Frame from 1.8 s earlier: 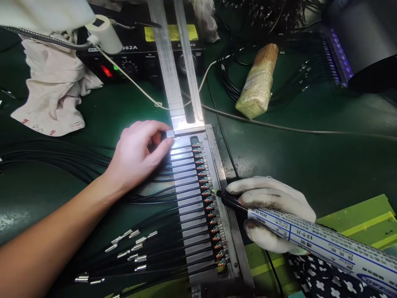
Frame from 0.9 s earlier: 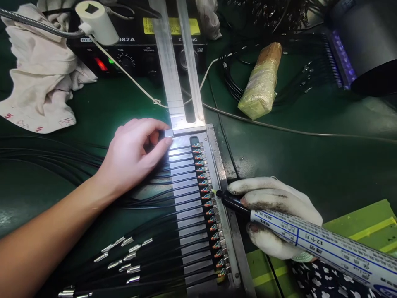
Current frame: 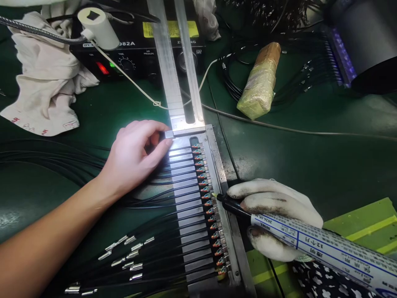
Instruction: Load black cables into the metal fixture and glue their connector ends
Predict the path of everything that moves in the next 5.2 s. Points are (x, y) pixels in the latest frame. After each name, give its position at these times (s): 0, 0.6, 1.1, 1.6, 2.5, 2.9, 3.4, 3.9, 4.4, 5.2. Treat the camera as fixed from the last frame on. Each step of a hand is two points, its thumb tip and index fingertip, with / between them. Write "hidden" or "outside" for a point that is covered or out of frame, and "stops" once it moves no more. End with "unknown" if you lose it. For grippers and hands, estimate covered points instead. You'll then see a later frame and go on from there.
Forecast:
glue pen with blue-and-white label and black tip: (311, 240) (306, 235) (325, 280) (314, 263) (320, 265) (318, 262) (315, 258) (315, 259) (319, 264) (326, 285)
right hand: (247, 228)/(243, 209) (244, 225)/(240, 206) (254, 254)/(250, 229) (249, 244)/(245, 222) (254, 246)/(247, 225) (253, 245)/(246, 222) (248, 242)/(245, 219) (250, 242)/(245, 219) (254, 244)/(248, 224) (255, 255)/(248, 233)

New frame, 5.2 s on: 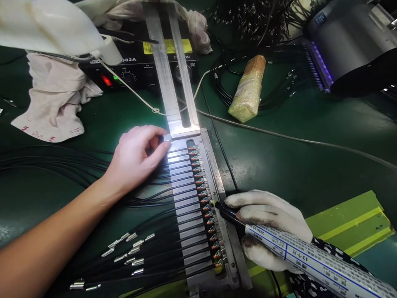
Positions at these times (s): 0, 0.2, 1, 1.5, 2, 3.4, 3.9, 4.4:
glue pen with blue-and-white label and black tip: (299, 254) (297, 252) (300, 251) (302, 251) (298, 246) (299, 243) (299, 241) (301, 243)

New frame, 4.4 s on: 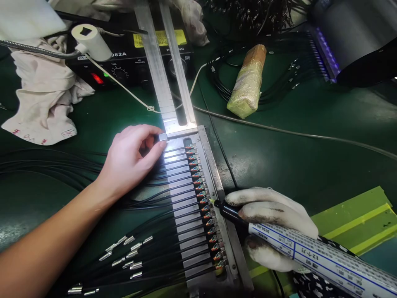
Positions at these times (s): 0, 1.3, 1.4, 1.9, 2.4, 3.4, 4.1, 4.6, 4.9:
glue pen with blue-and-white label and black tip: (306, 252) (313, 276) (312, 275) (315, 276) (319, 279) (315, 272) (315, 271) (318, 275) (318, 274)
right hand: (248, 241)/(242, 220) (251, 259)/(243, 234) (251, 258)/(244, 234) (251, 257)/(244, 234) (252, 257)/(245, 239) (248, 251)/(245, 235) (250, 253)/(244, 231) (254, 257)/(245, 238) (255, 254)/(245, 236)

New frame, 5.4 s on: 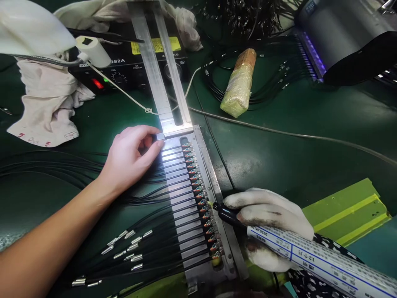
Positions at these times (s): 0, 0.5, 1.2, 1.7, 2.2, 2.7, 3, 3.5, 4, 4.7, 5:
glue pen with blue-and-white label and black tip: (304, 254) (301, 267) (304, 268) (304, 267) (300, 261) (306, 266) (311, 292) (306, 283) (313, 290) (310, 284) (308, 281)
left hand: (163, 143)/(160, 138) (164, 143)/(161, 138) (164, 143)/(161, 138) (164, 143)/(161, 139) (163, 143)/(162, 138) (163, 144)/(161, 138) (163, 144)/(161, 138) (166, 152)/(160, 139) (189, 282)/(205, 240) (197, 286)/(204, 236) (195, 281)/(203, 237)
right hand: (247, 247)/(239, 225) (243, 250)/(238, 233) (245, 252)/(239, 236) (247, 250)/(240, 235) (245, 250)/(239, 233) (252, 256)/(243, 236) (256, 274)/(244, 250) (248, 263)/(241, 244) (249, 260)/(243, 250) (246, 261)/(241, 246) (244, 261)/(240, 244)

